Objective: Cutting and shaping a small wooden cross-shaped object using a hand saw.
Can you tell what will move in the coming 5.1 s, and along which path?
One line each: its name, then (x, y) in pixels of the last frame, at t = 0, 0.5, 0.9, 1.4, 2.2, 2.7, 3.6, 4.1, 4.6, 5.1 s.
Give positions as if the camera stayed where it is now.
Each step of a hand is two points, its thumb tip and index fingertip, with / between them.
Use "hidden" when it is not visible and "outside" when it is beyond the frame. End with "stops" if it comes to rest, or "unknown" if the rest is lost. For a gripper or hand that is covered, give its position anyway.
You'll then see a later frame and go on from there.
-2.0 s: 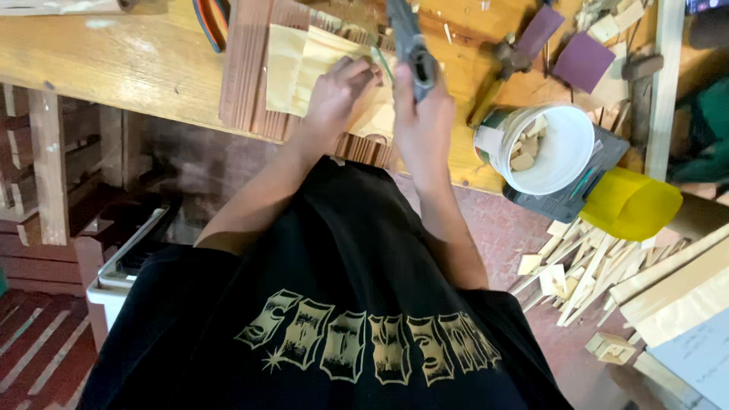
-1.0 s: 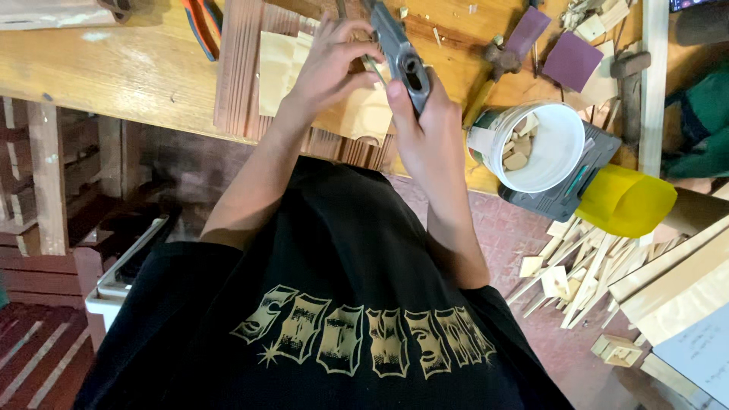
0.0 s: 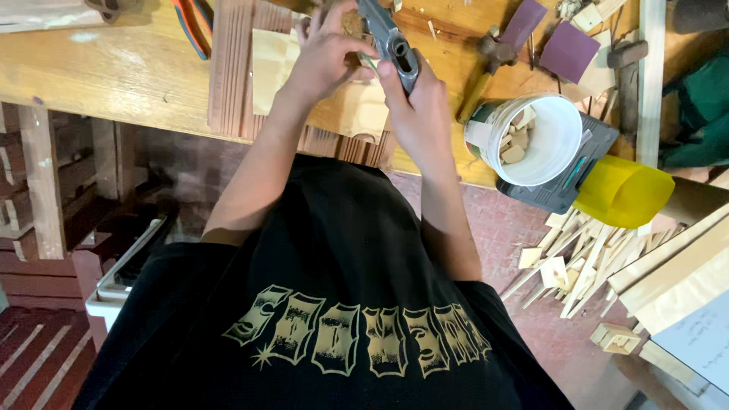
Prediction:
grey hand saw: (379, 23) (388, 22) (378, 28) (385, 32) (379, 32) (378, 27) (379, 14) outside (424, 17) (405, 22)
small wooden cross: (367, 63) (370, 61) (370, 62) (368, 62) (362, 62) (364, 63) (362, 63) (363, 64) (358, 60) (352, 71)
left hand: (381, 80)/(377, 60) (381, 78)/(381, 58) (388, 80)/(376, 63) (380, 76)/(374, 57) (360, 77)/(363, 78) (363, 79)/(360, 81) (361, 83)/(362, 82) (352, 84)/(352, 77) (355, 72)/(352, 55) (345, 85)/(341, 75)
right hand: (381, 65)/(391, 78) (388, 59)/(392, 67) (382, 76)/(394, 77) (387, 70)/(395, 69) (376, 76)/(388, 86) (372, 65)/(383, 75) (377, 52)/(381, 63) (388, 21)/(401, 44) (429, 50)/(427, 65) (404, 60)/(413, 93)

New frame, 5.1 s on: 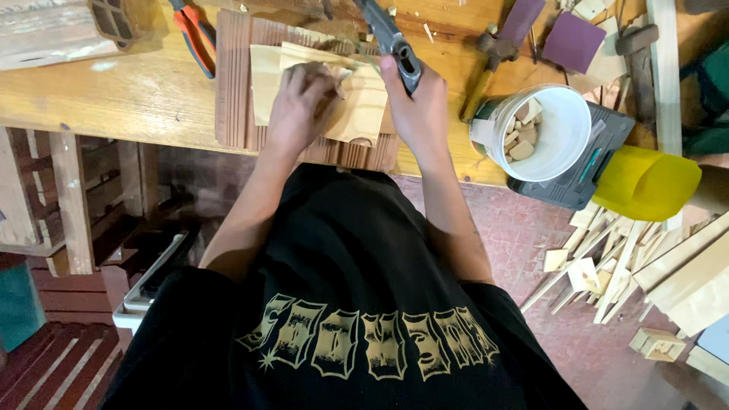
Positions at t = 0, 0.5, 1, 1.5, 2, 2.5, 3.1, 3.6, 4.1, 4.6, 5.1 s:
grey hand saw: (382, 25) (378, 57) (359, 61) (352, 51) (363, 52) (374, 23) (361, 50) (359, 53) (364, 50) (360, 45) (361, 31)
right hand: (382, 61)/(397, 92) (384, 111)/(388, 132) (362, 114)/(371, 136) (352, 101)/(361, 121) (362, 110)/(374, 137) (374, 77)/(376, 106) (360, 109)/(372, 136) (356, 112)/(370, 135) (359, 112)/(376, 134) (357, 109)/(375, 132) (354, 85)/(370, 108)

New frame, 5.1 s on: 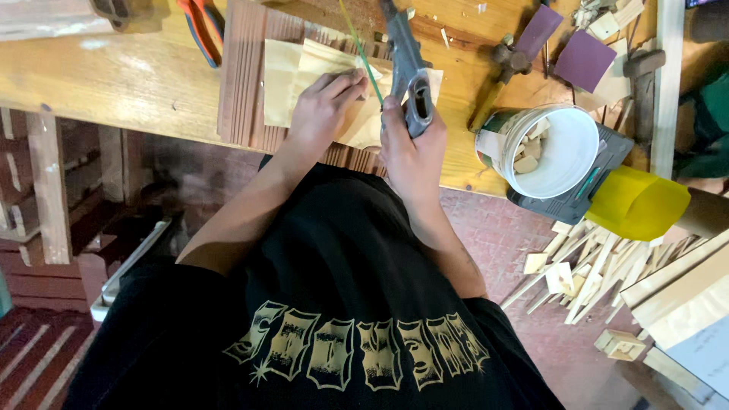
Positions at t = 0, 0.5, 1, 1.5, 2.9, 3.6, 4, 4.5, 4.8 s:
grey hand saw: (402, 43) (395, 37) (401, 47) (394, 49) (395, 71) (394, 54) (387, 56) (386, 54) (388, 66)
right hand: (388, 98)/(401, 124) (382, 88)/(393, 110) (384, 93)/(404, 119) (383, 98)/(403, 120) (396, 116)/(406, 148) (395, 103)/(405, 135) (390, 98)/(402, 130) (381, 81)/(395, 113) (381, 104)/(398, 127)

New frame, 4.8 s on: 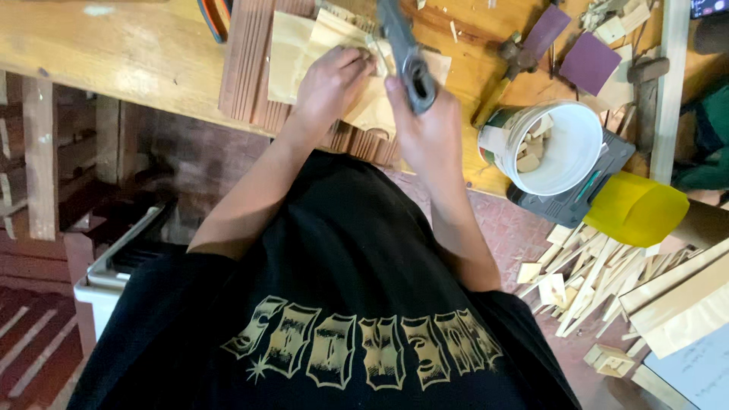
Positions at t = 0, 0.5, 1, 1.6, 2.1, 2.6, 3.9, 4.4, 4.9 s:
grey hand saw: (400, 36) (385, 19) (381, 18) (390, 16) (387, 19) (383, 24) (400, 31) (415, 52) (422, 52)
left hand: (373, 65)/(370, 65) (373, 67)/(367, 63) (389, 68)/(383, 50) (390, 62)/(382, 45) (388, 62)/(379, 46) (394, 61)/(366, 48) (396, 64)/(386, 44) (382, 78)/(370, 51) (370, 59)/(371, 56)
right hand: (391, 76)/(406, 103) (377, 55)/(390, 83) (419, 39)/(399, 95) (420, 24)/(407, 80) (413, 33)/(397, 92) (415, 51)/(400, 102) (436, 66)/(417, 123) (446, 109)/(419, 144) (448, 109)/(414, 141)

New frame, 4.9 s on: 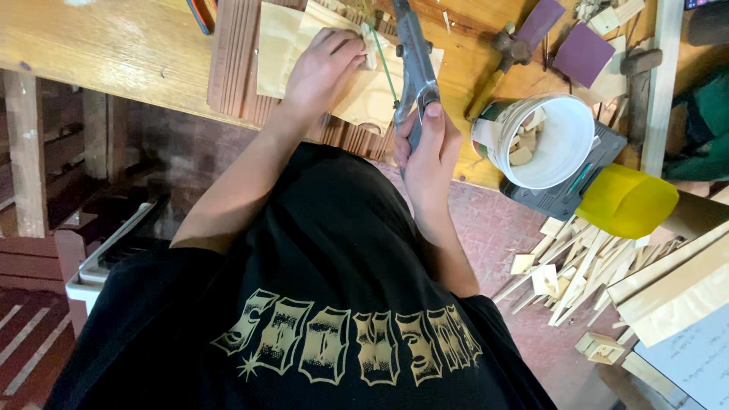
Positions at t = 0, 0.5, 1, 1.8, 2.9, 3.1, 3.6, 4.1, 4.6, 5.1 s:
grey hand saw: (411, 48) (407, 38) (390, 18) outside (356, 5) (386, 12) (380, 14) (396, 23) (403, 19) (392, 10)
small wooden cross: (368, 55) (363, 51) (370, 49) (370, 43) (371, 38) (372, 37) (366, 34) (383, 39) (383, 39) (377, 25)
left hand: (360, 54)/(361, 51) (358, 57)/(357, 58) (349, 63)/(363, 59) (374, 65)/(379, 46) (369, 44)/(374, 33) (381, 55)/(358, 52) (388, 51)/(363, 46) (348, 145)/(351, 141) (346, 133)/(345, 133) (385, 58)/(386, 36)
right hand: (438, 105)/(405, 137) (432, 95)/(397, 126) (406, 68)/(386, 111) (402, 40)/(394, 79) (377, 43)/(370, 55) (408, 58)/(403, 83) (401, 66)/(412, 91) (419, 72)/(416, 111) (423, 71)/(418, 114) (408, 79)/(416, 110)

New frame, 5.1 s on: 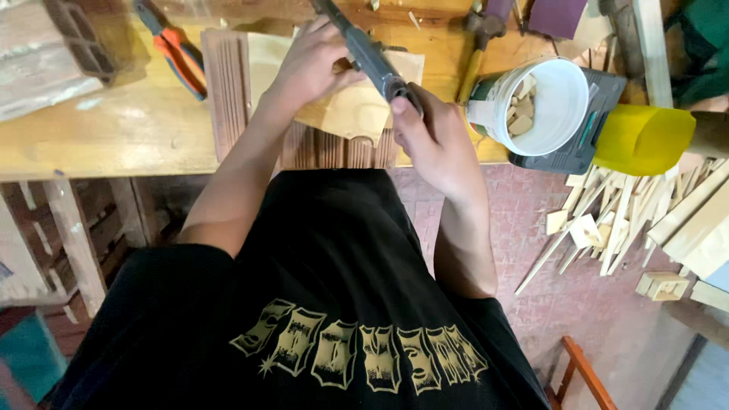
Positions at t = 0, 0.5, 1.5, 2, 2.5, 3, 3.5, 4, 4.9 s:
grey hand saw: (362, 50) (360, 25) (351, 9) (351, 21) (346, 22) (342, 6) (342, 7) (345, 3) outside
small wooden cross: (352, 66) (357, 55) hidden hidden hidden (356, 66) hidden hidden (367, 53)
left hand: (366, 77)/(361, 57) (365, 62)/(343, 73) (362, 58)/(344, 64) (362, 57)/(345, 64) (368, 70)/(352, 57) (374, 79)/(336, 25) (373, 79)/(350, 70) (401, 155)/(411, 135) (422, 119)/(432, 107)
right hand: (393, 105)/(408, 127) (360, 69)/(386, 74) (352, 49)/(374, 48) (350, 50)/(375, 45) (346, 50)/(374, 55) (352, 39)/(371, 39) (355, 44)/(370, 45) (352, 39)/(366, 33) (355, 22)/(375, 31)

